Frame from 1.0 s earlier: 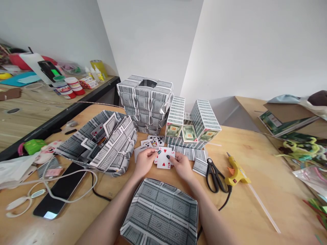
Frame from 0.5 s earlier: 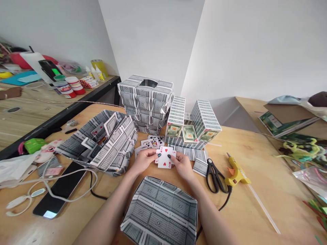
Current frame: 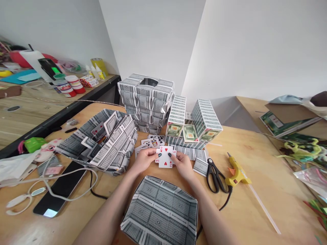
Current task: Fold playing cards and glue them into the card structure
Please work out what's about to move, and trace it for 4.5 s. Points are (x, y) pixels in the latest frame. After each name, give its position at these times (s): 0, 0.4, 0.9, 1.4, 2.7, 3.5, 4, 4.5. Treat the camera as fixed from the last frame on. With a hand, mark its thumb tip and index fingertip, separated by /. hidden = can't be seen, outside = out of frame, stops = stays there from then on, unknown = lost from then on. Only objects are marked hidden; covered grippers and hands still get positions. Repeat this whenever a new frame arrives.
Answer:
left hand: (160, 156)/(163, 152) (160, 156)/(163, 150) (160, 156)/(163, 150) (160, 156)/(163, 151) (164, 157)/(161, 156) (162, 152)/(158, 157) (162, 151)/(158, 160) (165, 157)/(160, 164)

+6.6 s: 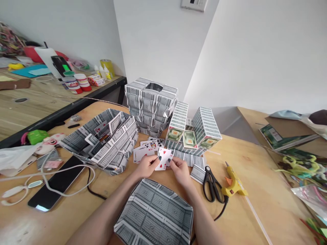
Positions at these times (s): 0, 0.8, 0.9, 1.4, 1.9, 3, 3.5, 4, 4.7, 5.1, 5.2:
right hand: (169, 160)/(165, 163) (171, 160)/(171, 168) (170, 160)/(169, 167) (172, 158)/(170, 159) (172, 157)/(169, 159) (169, 162)/(168, 165) (171, 161)/(168, 162) (173, 168)/(171, 164) (170, 166)/(168, 164) (170, 165)/(170, 163) (172, 163)/(170, 164)

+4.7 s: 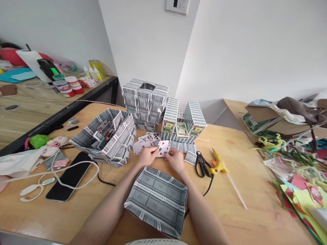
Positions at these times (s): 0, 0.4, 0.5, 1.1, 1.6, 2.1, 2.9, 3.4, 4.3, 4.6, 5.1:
red heart playing cards: (163, 148) (163, 149) (163, 149) (163, 152) (162, 153) (157, 155) (159, 149) (162, 150) (162, 155) (162, 156) (160, 159)
left hand: (159, 151)/(153, 156) (160, 151)/(154, 157) (160, 151)/(154, 157) (160, 153)/(157, 159) (161, 154)/(154, 158) (163, 150)/(165, 149) (156, 143)/(160, 145) (159, 149)/(161, 145) (158, 149)/(162, 147) (157, 150)/(161, 150) (156, 151)/(159, 152)
right hand: (166, 154)/(165, 153) (167, 153)/(166, 152) (168, 151)/(167, 153) (169, 154)/(168, 153) (165, 153)/(168, 156) (161, 155)/(163, 159) (163, 152)/(160, 159) (167, 149)/(166, 147) (168, 151)/(166, 149) (168, 151)/(166, 151) (168, 148)/(165, 153)

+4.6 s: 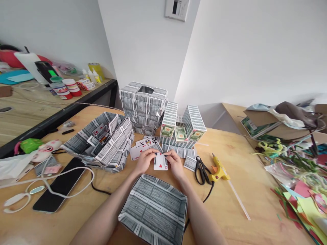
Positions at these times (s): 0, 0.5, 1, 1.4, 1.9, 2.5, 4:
left hand: (155, 155)/(160, 155) (154, 157)/(157, 157) (156, 157)/(160, 156) (159, 154)/(157, 157) (158, 153)/(156, 159) (158, 154)/(154, 160) (158, 157)/(161, 155)
right hand: (166, 157)/(165, 157) (167, 153)/(164, 158) (163, 155)/(162, 161) (163, 156)/(160, 160) (162, 156)/(160, 161) (163, 160)/(159, 160) (166, 157)/(163, 156)

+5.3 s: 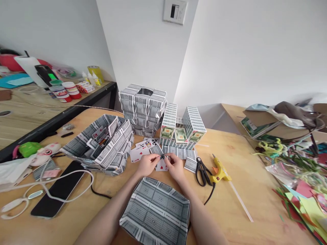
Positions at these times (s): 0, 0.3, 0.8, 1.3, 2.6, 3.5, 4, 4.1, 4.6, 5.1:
red heart playing cards: (161, 164) (161, 165) (161, 167) (162, 165) (162, 162) (162, 161) (153, 157) stops
shallow grey tray made of cards: (156, 212) (156, 212) (156, 212) (156, 212) (156, 212) (156, 212) (156, 212) (156, 212) (156, 212) (157, 201)
yellow hot glue gun: (220, 171) (220, 171) (220, 171) (220, 171) (220, 171) (220, 171) (220, 171) (217, 166) (226, 174) (229, 172)
left hand: (160, 157)/(161, 159) (160, 158)/(161, 159) (159, 159)/(159, 162) (159, 159)/(162, 158) (157, 157)/(161, 154) (158, 157)/(163, 152) (148, 153)/(153, 151) (148, 154)/(153, 154) (155, 171)/(161, 175) (163, 242)/outside
right hand: (166, 158)/(164, 157) (166, 159)/(163, 160) (167, 161)/(162, 161) (166, 158)/(164, 159) (165, 158)/(164, 155) (167, 155)/(164, 154) (202, 158)/(202, 160) (213, 167)/(215, 173) (223, 174)/(222, 178) (230, 176)/(222, 171)

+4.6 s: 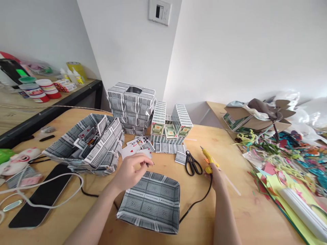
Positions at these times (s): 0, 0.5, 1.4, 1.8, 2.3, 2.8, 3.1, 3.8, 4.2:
shallow grey tray made of cards: (151, 202) (150, 195) (147, 173) (139, 176) (141, 178) stops
yellow hot glue gun: (209, 161) (209, 157) (207, 158) (184, 158) (170, 163) (171, 162) (177, 160) (184, 159) (185, 158)
left hand: (147, 166)/(153, 168) (157, 228)/(159, 232) (132, 157)/(135, 156) (132, 161)/(132, 153) (160, 152)/(162, 147) (155, 153)/(156, 145) (153, 150)/(155, 149) (155, 148)/(161, 148) (155, 147)/(161, 148)
right hand: (209, 163)/(208, 167) (213, 163)/(207, 161) (212, 160)/(205, 158) (194, 159)/(189, 164) (185, 162)/(182, 175) (185, 161)/(183, 175) (187, 162)/(184, 167) stops

